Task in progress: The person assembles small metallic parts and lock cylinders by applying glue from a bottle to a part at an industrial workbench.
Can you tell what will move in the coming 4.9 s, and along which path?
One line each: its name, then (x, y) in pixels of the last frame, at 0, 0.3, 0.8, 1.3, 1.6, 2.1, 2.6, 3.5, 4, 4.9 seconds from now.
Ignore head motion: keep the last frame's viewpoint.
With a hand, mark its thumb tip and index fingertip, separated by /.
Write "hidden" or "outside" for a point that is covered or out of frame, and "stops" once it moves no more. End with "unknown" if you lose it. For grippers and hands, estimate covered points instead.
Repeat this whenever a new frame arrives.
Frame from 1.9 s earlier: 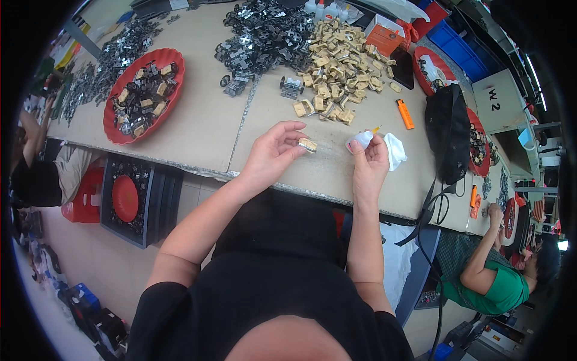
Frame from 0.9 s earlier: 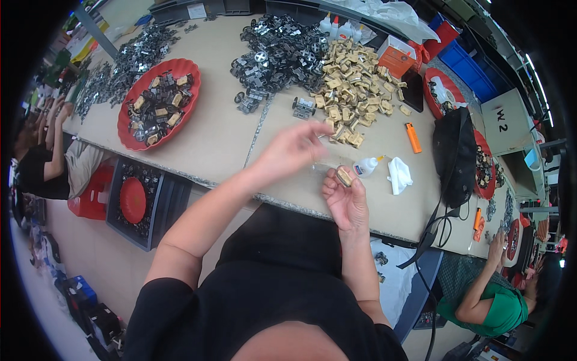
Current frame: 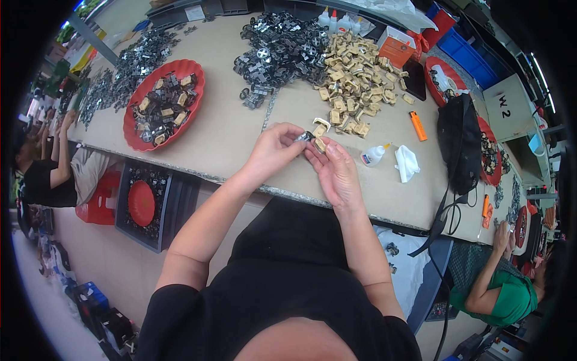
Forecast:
small gold seat-shaped part: (319, 144) (321, 149) (314, 157) (309, 160) (306, 162) (306, 163) (304, 161) (307, 167) (308, 171) (305, 175)
dark metal wheeled chassis: (305, 138) (305, 152) (298, 158) (303, 158) (302, 159) (301, 161) (299, 159) (303, 169) (303, 172) (301, 176)
left hand: (306, 145)/(304, 133) (302, 152)/(306, 140) (294, 163)/(300, 148) (300, 168)/(307, 149) (297, 170)/(305, 151) (298, 172)/(306, 153) (301, 170)/(301, 151) (297, 174)/(302, 156) (297, 182)/(304, 166) (297, 183)/(302, 171)
right hand: (331, 147)/(322, 140) (333, 151)/(323, 144) (323, 163)/(320, 148) (317, 168)/(316, 151) (314, 168)/(314, 153) (312, 167)/(316, 158) (304, 181)/(306, 157) (311, 182)/(309, 163) (310, 183)/(311, 166) (309, 186)/(310, 174)

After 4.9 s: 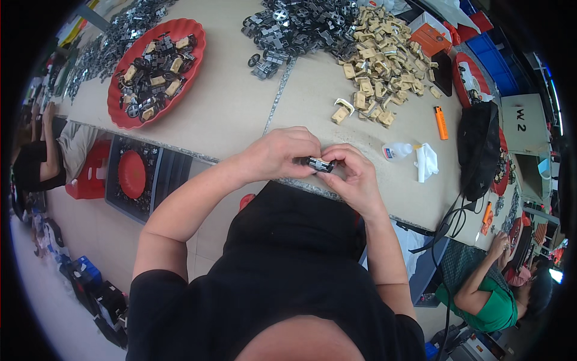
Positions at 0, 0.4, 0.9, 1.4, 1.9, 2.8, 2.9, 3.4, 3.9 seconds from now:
small gold seat-shaped part: (320, 162) (325, 156) (334, 142) (332, 143) (330, 144) stops
dark metal wheeled chassis: (317, 165) (321, 160) (333, 148) (330, 137) stops
left hand: (310, 170)/(317, 158) (309, 165)/(317, 152) (311, 157)/(326, 150) (325, 153)/(331, 129) stops
right hand: (323, 175)/(326, 161) (327, 169)/(330, 150) (332, 150)/(332, 132) (335, 151)/(341, 131) (334, 152)/(340, 130) (334, 152)/(343, 130) (333, 151)/(342, 129) stops

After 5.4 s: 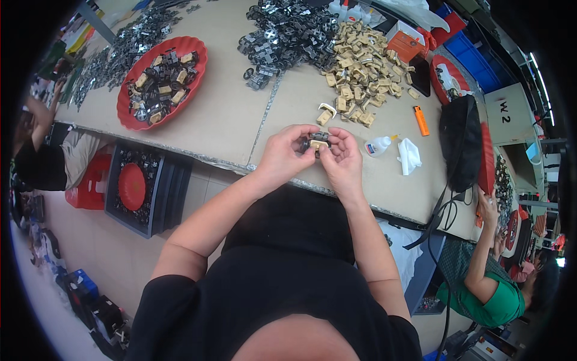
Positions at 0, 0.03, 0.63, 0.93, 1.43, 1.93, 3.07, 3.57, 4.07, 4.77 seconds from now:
white glue bottle with yellow nozzle: (378, 146) (378, 146) (378, 146) (378, 146) (378, 146) (383, 148) (370, 147) (362, 149) stops
small gold seat-shaped part: (318, 144) (318, 145) (318, 139) (302, 128) hidden hidden hidden hidden hidden hidden
dark metal wheeled chassis: (316, 139) (315, 139) (315, 147) (298, 137) hidden hidden hidden hidden hidden hidden
small gold seat-shaped part: (325, 117) (325, 117) (325, 117) (325, 117) (325, 117) (331, 114) (319, 135) stops
left hand: (313, 151)/(318, 130) (313, 152)/(317, 130) (313, 129)/(315, 139) (295, 123)/(295, 123) (173, 71)/(161, 62) (319, 130)/(334, 123) (315, 143)/(321, 130) unknown
right hand: (322, 149)/(330, 131) (322, 149)/(330, 130) (332, 140)/(324, 141) (334, 139)/(325, 137) (326, 143)/(323, 138) (380, 153)/(399, 146) (377, 147)/(375, 139) (359, 152)/(365, 143) (357, 152)/(364, 144) (353, 157)/(365, 147)

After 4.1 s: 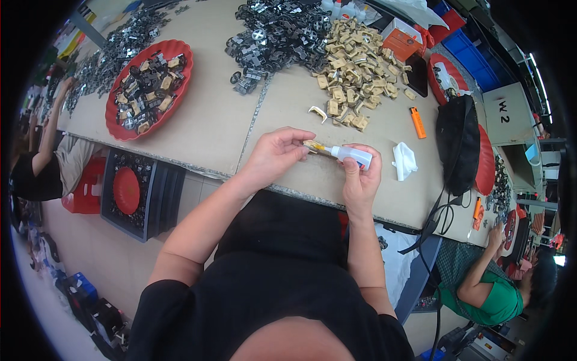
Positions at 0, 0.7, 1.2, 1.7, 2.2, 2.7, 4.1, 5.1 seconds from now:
white glue bottle with yellow nozzle: (352, 156) (353, 159) (356, 159) (365, 154) (374, 150) stops
small gold seat-shaped part: (312, 145) (310, 145) (311, 144) (310, 143) (310, 141) (320, 143) (318, 155) (305, 154)
dark metal wheeled chassis: (243, 83) (243, 83) (243, 83) (243, 83) (243, 83) (243, 83) (310, 158) (300, 153)

